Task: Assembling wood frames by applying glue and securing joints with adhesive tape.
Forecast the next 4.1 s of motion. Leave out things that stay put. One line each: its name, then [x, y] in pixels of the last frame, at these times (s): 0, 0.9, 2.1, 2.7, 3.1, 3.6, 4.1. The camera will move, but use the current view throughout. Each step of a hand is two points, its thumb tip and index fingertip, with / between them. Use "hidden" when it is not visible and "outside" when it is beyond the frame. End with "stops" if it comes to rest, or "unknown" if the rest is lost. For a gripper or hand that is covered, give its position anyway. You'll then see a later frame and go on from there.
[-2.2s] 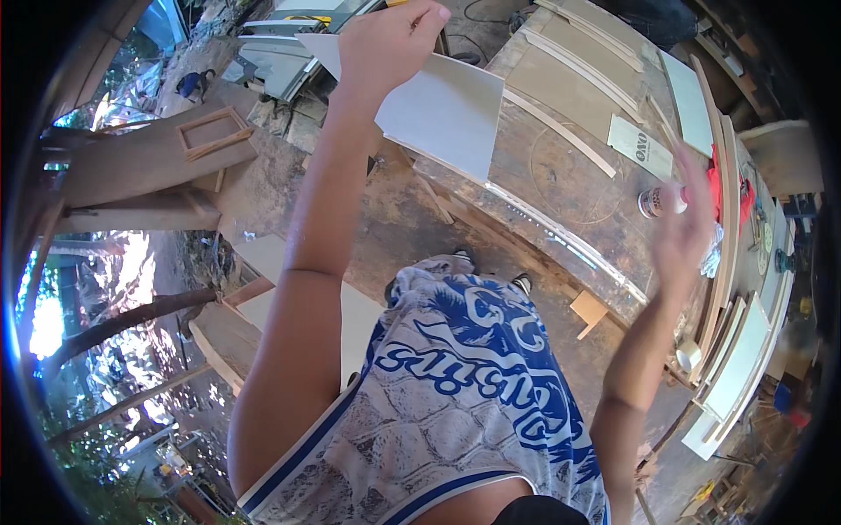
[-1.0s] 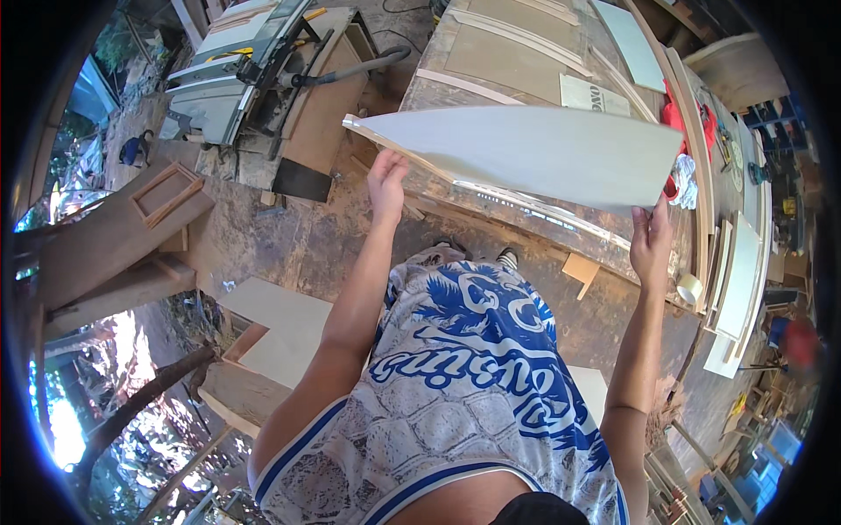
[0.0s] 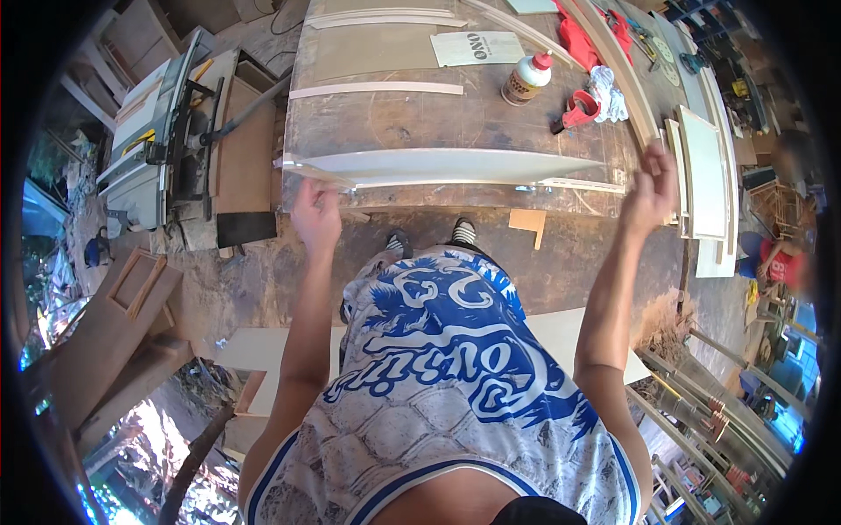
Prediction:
white panel with wooden edging: [440, 165] [378, 154] [600, 144] [680, 187] [676, 178] [548, 105] [384, 97]
roll of clear tape: [644, 201] [644, 201] [644, 201] [644, 201] [620, 186] [563, 161] [492, 153]
left hand: [330, 186]/[323, 175] [284, 177]/[263, 157] [637, 137]/[683, 113] [653, 174]/[695, 146] [667, 142]/[688, 135] [486, 56]/[530, 39] [316, 41]/[322, 42]
right hand: [623, 169]/[628, 138] [436, 149]/[445, 137] [604, 176]/[602, 171] [607, 191]/[605, 181] [619, 196]/[625, 170] [563, 174]/[571, 157] [504, 167]/[502, 144]

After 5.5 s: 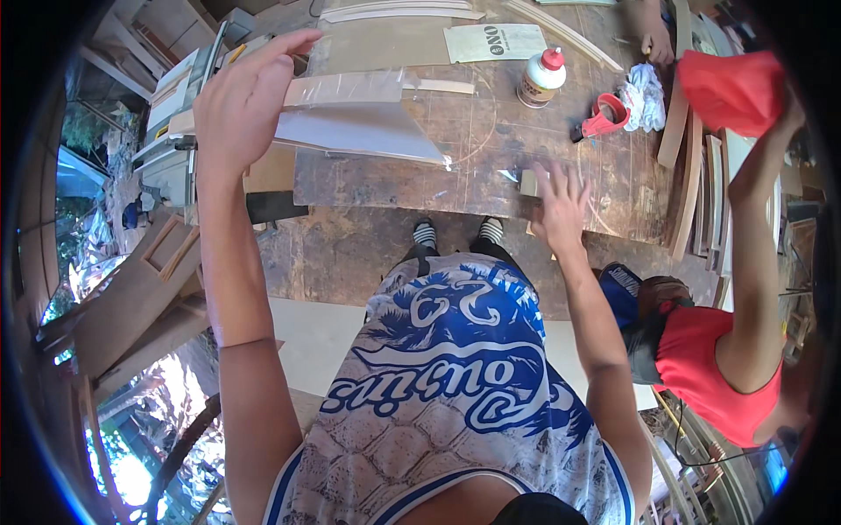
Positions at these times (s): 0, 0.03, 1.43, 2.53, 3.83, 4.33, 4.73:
roll of clear tape: [531, 182] [529, 182] [627, 207] stops
left hand: [279, 59]/[301, 40] [280, 58]/[302, 39] [268, 63]/[301, 43] [262, 84]/[251, 76] [332, 97]/[318, 66] [483, 216]/[485, 184] [482, 217]/[484, 184]
right hand: [549, 204]/[550, 166] [543, 204]/[540, 164] [639, 219]/[646, 199] [494, 175]/[493, 169] stops

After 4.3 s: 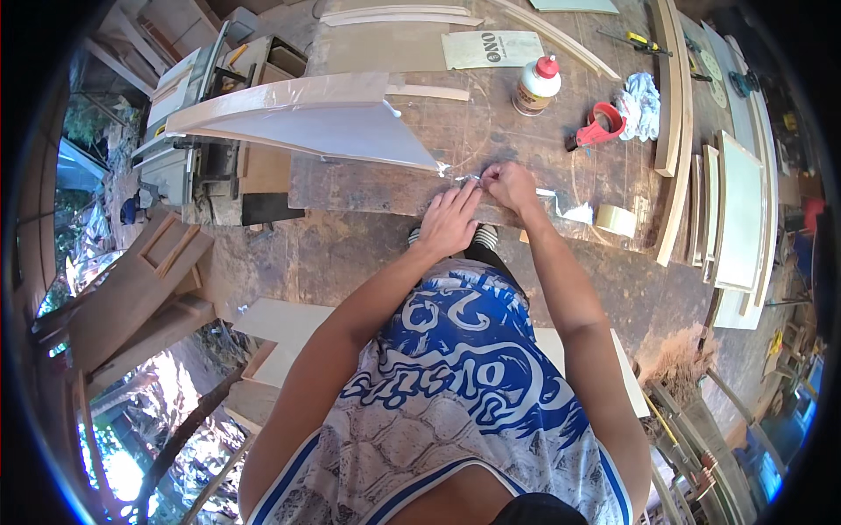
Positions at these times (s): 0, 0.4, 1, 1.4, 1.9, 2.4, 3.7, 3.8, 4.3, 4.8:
white panel with wooden edging: [328, 122] [328, 122] [328, 122] [328, 122] [328, 122] [328, 122] [328, 122] [328, 122] [371, 182] [370, 166]
left hand: [475, 223]/[478, 191] [474, 224]/[477, 192] [476, 224]/[477, 190] [473, 234]/[476, 197] [466, 244]/[474, 210] [465, 227]/[469, 193] [469, 231]/[468, 195] [469, 231]/[468, 195] [471, 214]/[474, 183] [450, 196]/[445, 172]
right hand: [487, 182]/[486, 178] [487, 182]/[486, 179] [491, 171]/[489, 169] [489, 172]/[487, 168] [486, 181]/[486, 174] [487, 181]/[487, 174] [475, 176]/[473, 173] [477, 172]/[474, 170] [488, 152]/[487, 153] [494, 165]/[489, 163]

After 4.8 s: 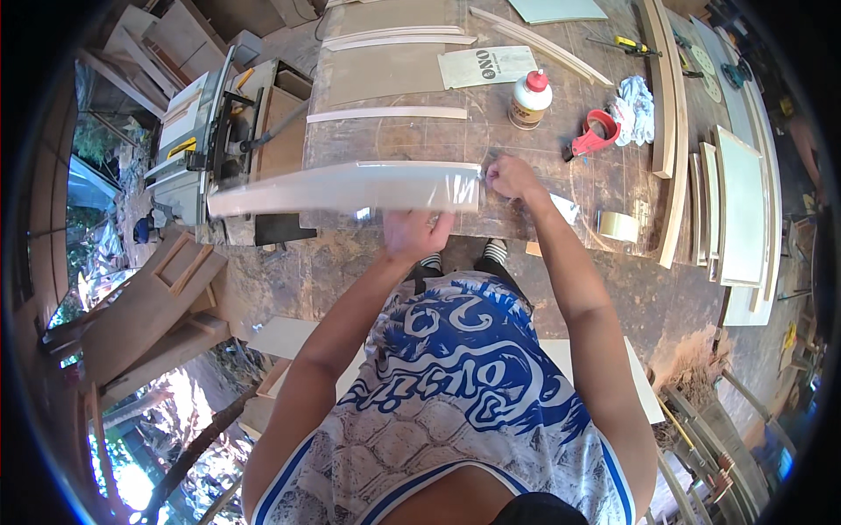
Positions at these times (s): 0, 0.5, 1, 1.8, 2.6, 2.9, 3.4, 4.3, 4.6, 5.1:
white panel with wooden edging: [374, 186] [389, 131] [339, 140] stops
left hand: [451, 212]/[445, 189] [346, 82]/[341, 72] [266, 102]/[275, 98] [282, 96]/[290, 69] [458, 222]/[463, 205] [460, 221]/[464, 202] [462, 189]/[465, 194] stops
right hand: [495, 180]/[491, 178] [503, 185]/[498, 185] [477, 184]/[477, 184] [473, 183]/[470, 180] [472, 185]/[470, 181] [471, 182]/[470, 179] stops

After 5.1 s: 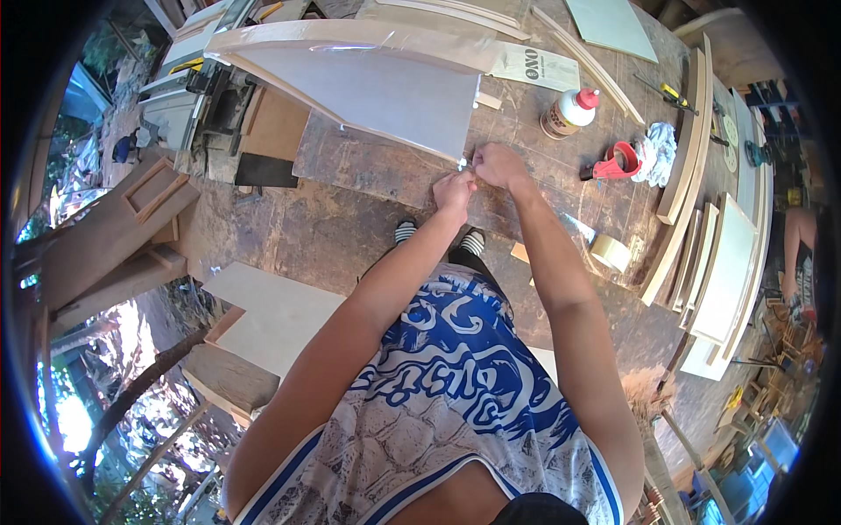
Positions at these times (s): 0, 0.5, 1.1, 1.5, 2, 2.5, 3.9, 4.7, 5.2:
white panel with wooden edging: [376, 88] [376, 88] [376, 88] [376, 88] [376, 88] [376, 88] [390, 99] [339, 82] [329, 92]
left hand: [471, 173]/[470, 176] [469, 175]/[469, 178] [471, 175]/[471, 176] [470, 177]/[470, 178] [468, 183]/[466, 190] [426, 132]/[413, 110] [374, 6]/[371, 12] outside [296, 11]/[306, 14]
right hand: [481, 167]/[479, 164] [480, 160]/[481, 156] [482, 153]/[479, 149] [479, 158]/[473, 153] [474, 157]/[474, 148] [475, 159]/[475, 151] [620, 252]/[624, 236] [631, 266]/[646, 246] [627, 263]/[640, 243]

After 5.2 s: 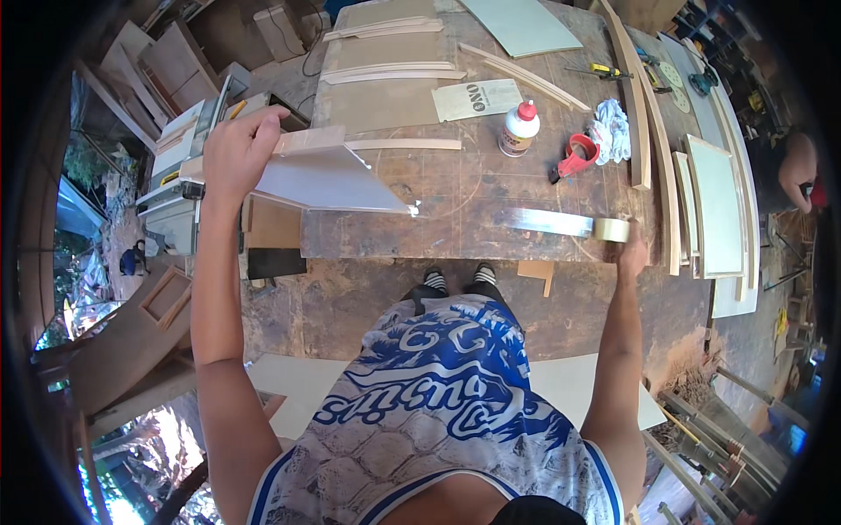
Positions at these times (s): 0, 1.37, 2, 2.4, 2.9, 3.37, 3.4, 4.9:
white panel with wooden edging: [315, 177] [327, 191] [334, 185] [330, 186] [339, 192] [334, 181] [334, 180] [322, 186]
grooved wooden strip: [388, 143] [402, 131] [536, 133] [713, 186] [696, 150] [485, 223] [483, 223] [567, 196]
left hand: [271, 117]/[278, 116] [325, 140]/[302, 106] [324, 138]/[311, 101] [318, 139]/[304, 97] [334, 148]/[307, 103] [329, 130]/[306, 104] [328, 131]/[306, 106] [301, 130]/[294, 110]
right hand: [622, 242]/[626, 218] [467, 138]/[474, 133] [517, 105]/[531, 108] [626, 79]/[628, 47] [687, 193]/[685, 200] [558, 249]/[553, 229] [552, 248]/[548, 228] [595, 244]/[603, 237]

